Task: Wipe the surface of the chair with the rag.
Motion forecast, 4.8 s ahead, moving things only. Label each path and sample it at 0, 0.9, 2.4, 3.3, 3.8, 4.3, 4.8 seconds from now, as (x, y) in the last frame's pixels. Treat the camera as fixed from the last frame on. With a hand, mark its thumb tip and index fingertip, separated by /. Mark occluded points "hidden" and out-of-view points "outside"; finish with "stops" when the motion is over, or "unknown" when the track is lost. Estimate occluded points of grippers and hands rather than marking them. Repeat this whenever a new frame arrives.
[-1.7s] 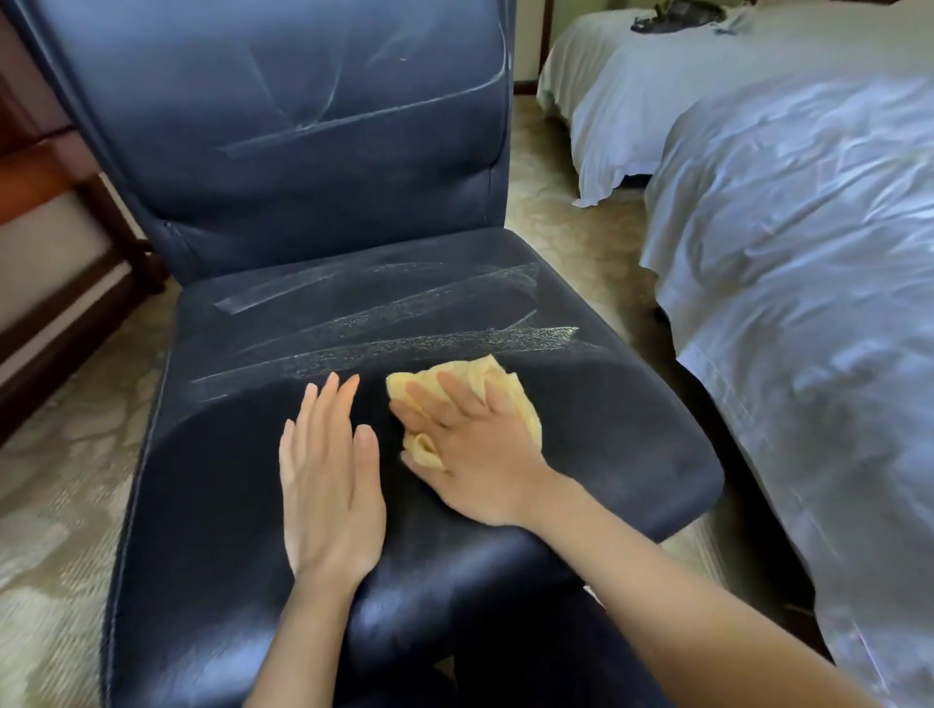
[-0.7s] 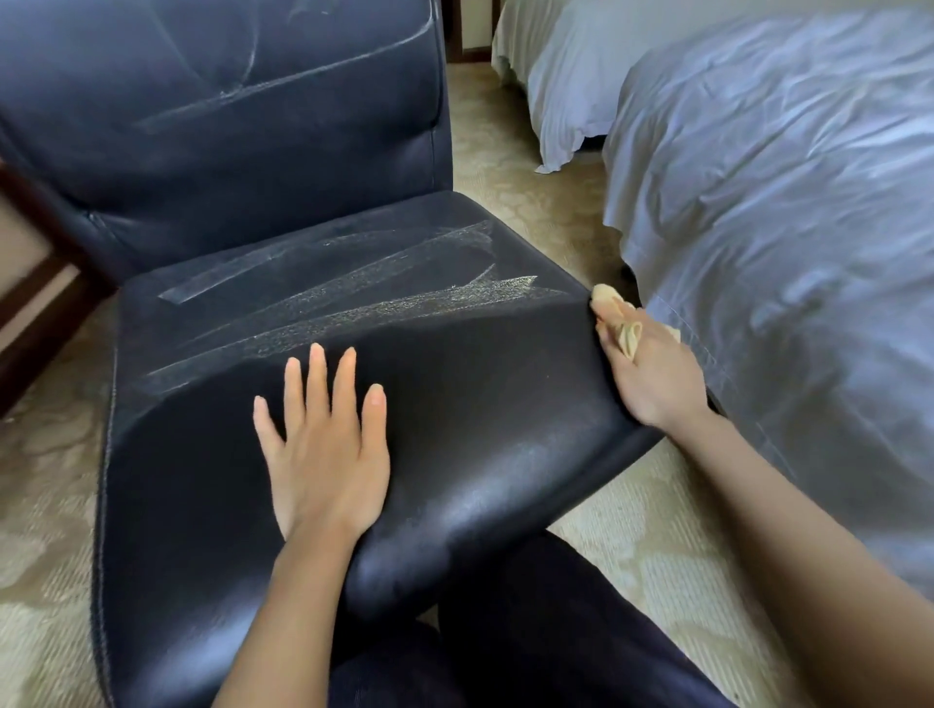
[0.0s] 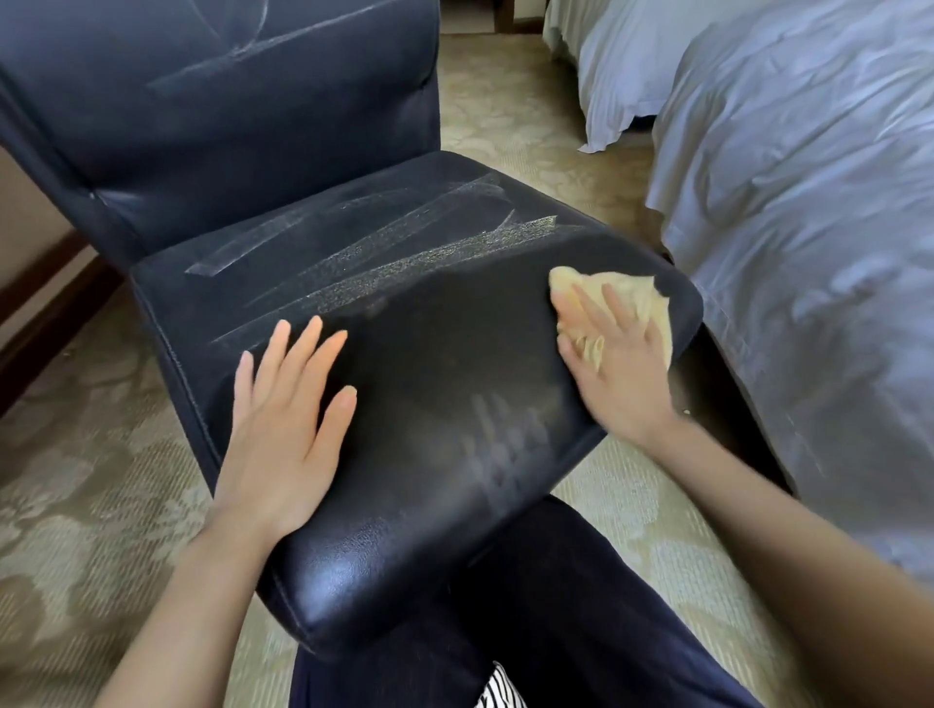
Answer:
yellow rag: (613, 315) (592, 320) (549, 314) (447, 227) (396, 335) (534, 260) (386, 233)
black leather swivel chair: (372, 285) (380, 282) (384, 257) (358, 270) (363, 265) (362, 262) (349, 262)
left hand: (344, 386)/(340, 329) (293, 385)/(297, 345) (282, 387)/(255, 334) (269, 369)/(248, 330) (266, 373)/(236, 329) (257, 377)/(234, 329) (252, 376)/(213, 309)
right hand: (562, 334)/(568, 288) (562, 347)/(548, 304) (538, 366)/(493, 328) (398, 240)/(400, 223) (373, 391)/(324, 353) (509, 270)/(490, 234) (337, 250)/(343, 247)

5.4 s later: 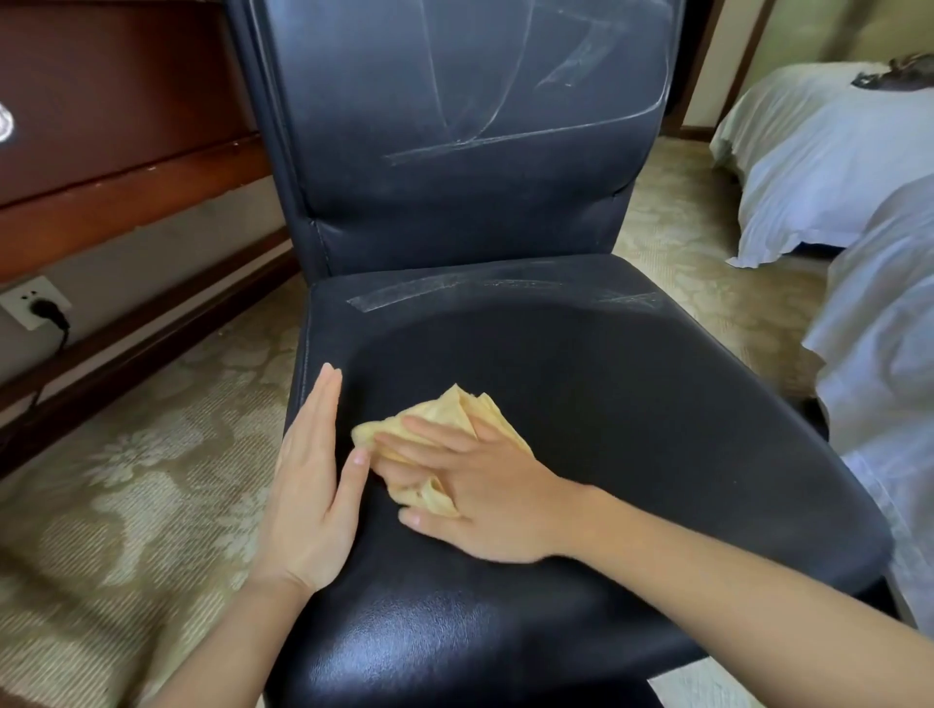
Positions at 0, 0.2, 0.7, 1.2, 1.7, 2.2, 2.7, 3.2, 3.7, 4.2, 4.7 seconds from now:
yellow rag: (441, 442) (511, 479) (552, 357) (335, 352) (409, 451) (528, 392) (506, 320) (409, 411) (524, 558) (781, 462) (786, 473)
black leather swivel chair: (489, 350) (485, 354) (486, 350) (473, 344) (480, 339) (487, 342) (488, 342) (491, 341) (512, 341) (527, 352) (533, 362)
left hand: (366, 442)/(341, 369) (364, 445)/(351, 374) (317, 444)/(275, 384) (297, 443)/(259, 381) (299, 441)/(280, 386) (343, 435)/(339, 385) (332, 425)/(322, 373) (305, 405)/(300, 361) (317, 396)/(313, 359) (372, 406)/(365, 352) (582, 450)/(565, 377)
right hand: (400, 506)/(368, 445) (486, 550)/(442, 487) (506, 364)/(505, 332) (278, 388)/(275, 378) (384, 518)/(338, 483) (509, 424)/(477, 380) (459, 328)/(452, 313) (353, 457)/(337, 406) (513, 652)/(457, 599) (752, 457)/(714, 412) (753, 453)/(739, 413)

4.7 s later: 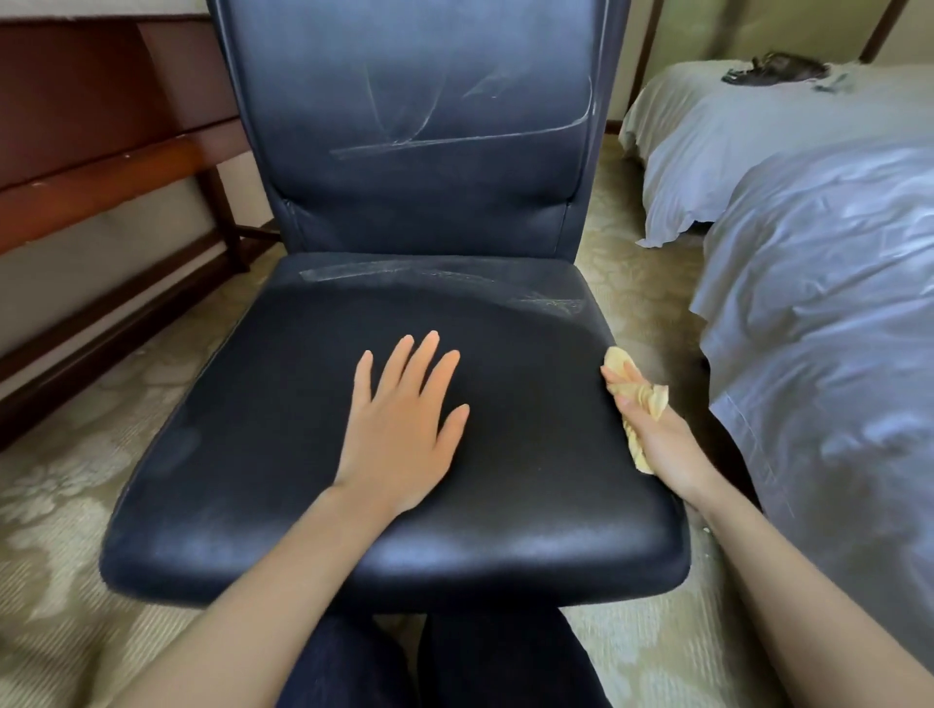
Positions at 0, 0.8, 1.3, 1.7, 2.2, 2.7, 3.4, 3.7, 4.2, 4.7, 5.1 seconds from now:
yellow rag: (635, 404) (551, 473) (584, 341) (535, 340) (572, 433) (634, 343) (509, 430) (534, 410) (535, 306) (468, 344) (542, 423)
black leather swivel chair: (423, 336) (479, 333) (470, 337) (454, 328) (468, 328) (465, 325) (466, 329) (462, 330) (453, 318) stops
left hand: (460, 401)/(448, 344) (424, 402)/(414, 355) (416, 401)/(414, 353) (427, 396)/(415, 346) (412, 399)/(403, 354) (418, 396)/(410, 352) (412, 394)/(399, 345) (411, 401)/(409, 356) (423, 396)/(415, 353) (405, 391)/(410, 352) (401, 391)/(405, 353)
right hand: (610, 392)/(600, 362) (533, 500)/(503, 468) (556, 336)/(554, 316) (495, 343)/(493, 338) (545, 449)/(526, 413) (592, 337)/(602, 337) (461, 468)/(445, 415) (503, 427)/(486, 383) (501, 306)/(510, 297) (431, 359)/(427, 346) (529, 458)/(494, 419)

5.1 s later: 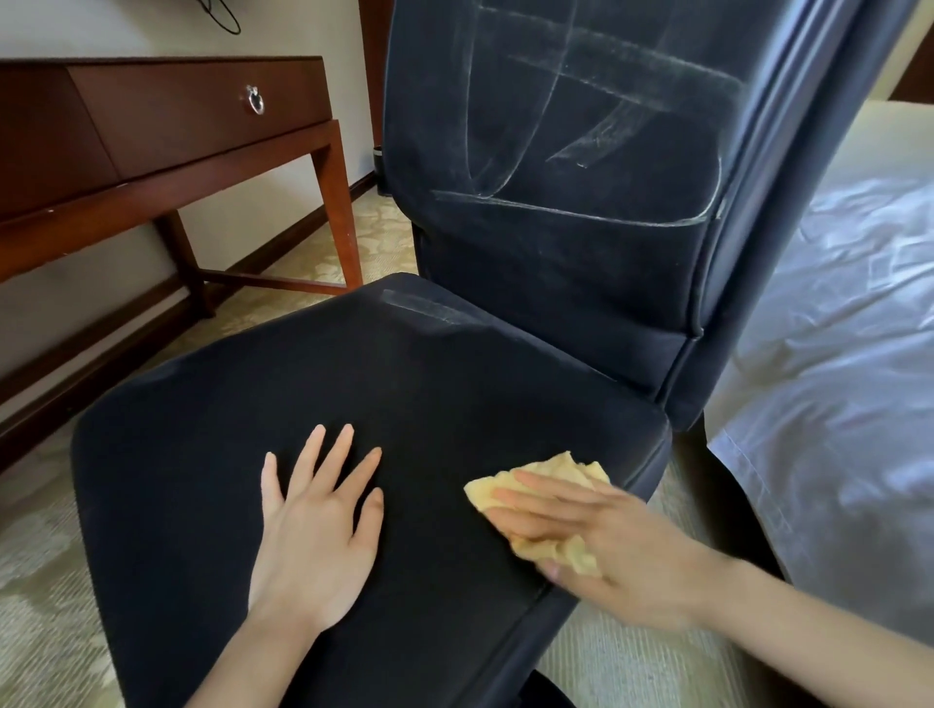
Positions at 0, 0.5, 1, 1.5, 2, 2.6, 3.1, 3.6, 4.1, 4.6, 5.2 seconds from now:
yellow rag: (546, 508) (613, 386) (498, 381) (490, 568) (546, 566) (603, 404) (430, 388) (237, 539) (447, 605) (448, 413) (283, 391)
black leather swivel chair: (438, 380) (426, 374) (421, 376) (408, 387) (385, 395) (359, 404) (323, 391) (283, 404) (278, 417) (262, 417) (256, 421)
left hand: (377, 476)/(380, 426) (425, 481)/(394, 416) (461, 436)/(425, 399) (302, 452)/(295, 403) (303, 503)/(294, 426) (444, 542)/(425, 459) (189, 509)/(191, 445) (92, 521)/(90, 463) (153, 490)/(144, 431) (188, 534)/(186, 454) (172, 547)/(155, 466)
right hand: (534, 555)/(489, 505) (569, 377)/(573, 357) (449, 395)/(442, 363) (457, 661)/(402, 582) (505, 604)/(457, 552) (553, 402)/(558, 371) (372, 402)/(372, 377) (198, 629)/(128, 573) (420, 648)/(360, 613) (394, 422)/(380, 391) (218, 413)/(231, 422)

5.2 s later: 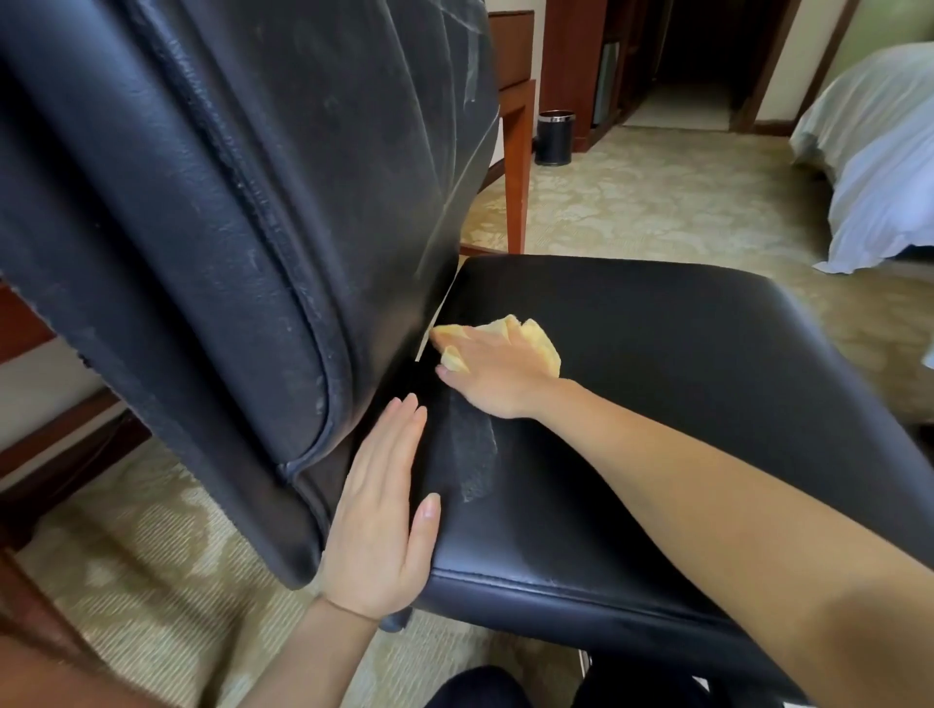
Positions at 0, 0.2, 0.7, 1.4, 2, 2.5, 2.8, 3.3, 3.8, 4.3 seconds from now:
yellow rag: (499, 347) (491, 397) (583, 488) (541, 295) (484, 315) (454, 403) (479, 467) (605, 525) (455, 407) (429, 499)
black leather swivel chair: (489, 372) (500, 365) (511, 374) (491, 351) (480, 340) (490, 343) (496, 355) (496, 394) (485, 363) (483, 375)
left hand: (437, 473)/(423, 397) (423, 464)/(414, 390) (430, 464)/(419, 392) (413, 447)/(415, 376) (404, 426)/(396, 362) (406, 438)/(393, 376) (427, 507)/(399, 408) (298, 546)/(261, 498) (333, 569)/(252, 438) (297, 543)/(238, 432)
right hand: (444, 358)/(448, 369) (435, 430)/(412, 393) (583, 534)/(521, 489) (503, 286)/(509, 286) (441, 326)/(446, 339) (389, 425)/(366, 412) (419, 522)/(381, 469) (568, 541)/(513, 507) (385, 417)/(396, 412) (384, 580)/(340, 523)

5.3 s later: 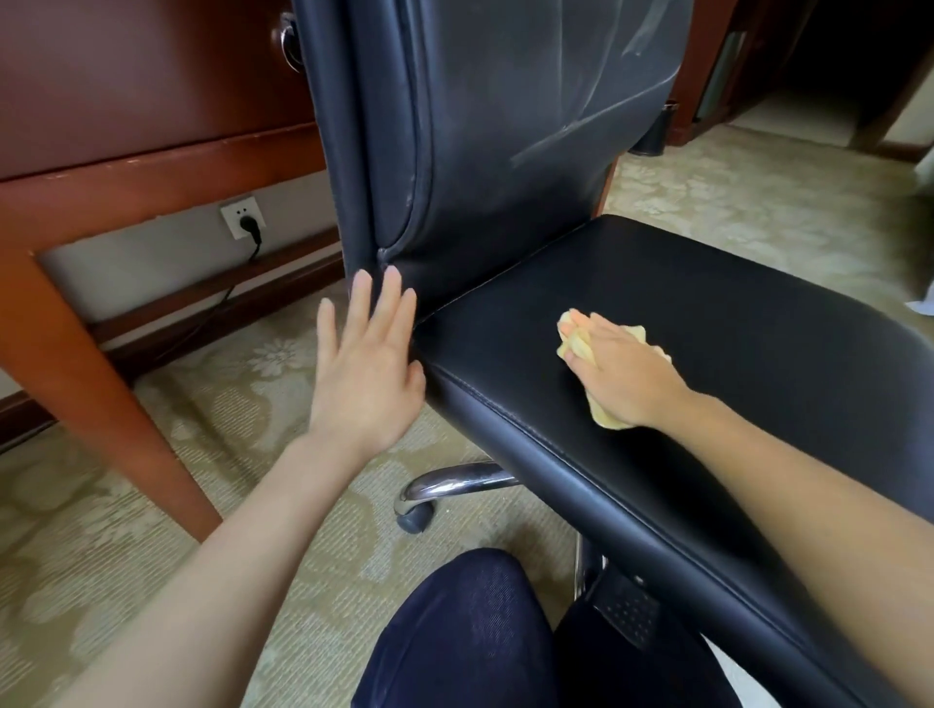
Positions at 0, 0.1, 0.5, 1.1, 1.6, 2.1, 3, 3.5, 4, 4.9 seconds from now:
yellow rag: (613, 365) (589, 349) (554, 392) (761, 609) (894, 463) (852, 443) (745, 596) outside (746, 422) (847, 672)
black leather swivel chair: (584, 307) (586, 309) (591, 316) (612, 326) (603, 316) (629, 316) (697, 329) (662, 321) (658, 325) (717, 335)
left hand: (414, 355)/(405, 280) (454, 390)/(442, 319) (446, 410)/(452, 333) (622, 391)/(604, 337) (649, 407)/(622, 359) (627, 400)/(610, 353) (691, 449)/(656, 387) (682, 461)/(640, 395) (642, 433)/(612, 377) (626, 420)/(604, 375)
right hand: (567, 347)/(564, 323) (545, 329)/(545, 341) (508, 428)/(481, 387) (704, 660)/(653, 577) (841, 432)/(839, 392) (781, 403)/(771, 412) (686, 616)/(673, 541) outside (679, 400)/(670, 395) outside/(752, 613)

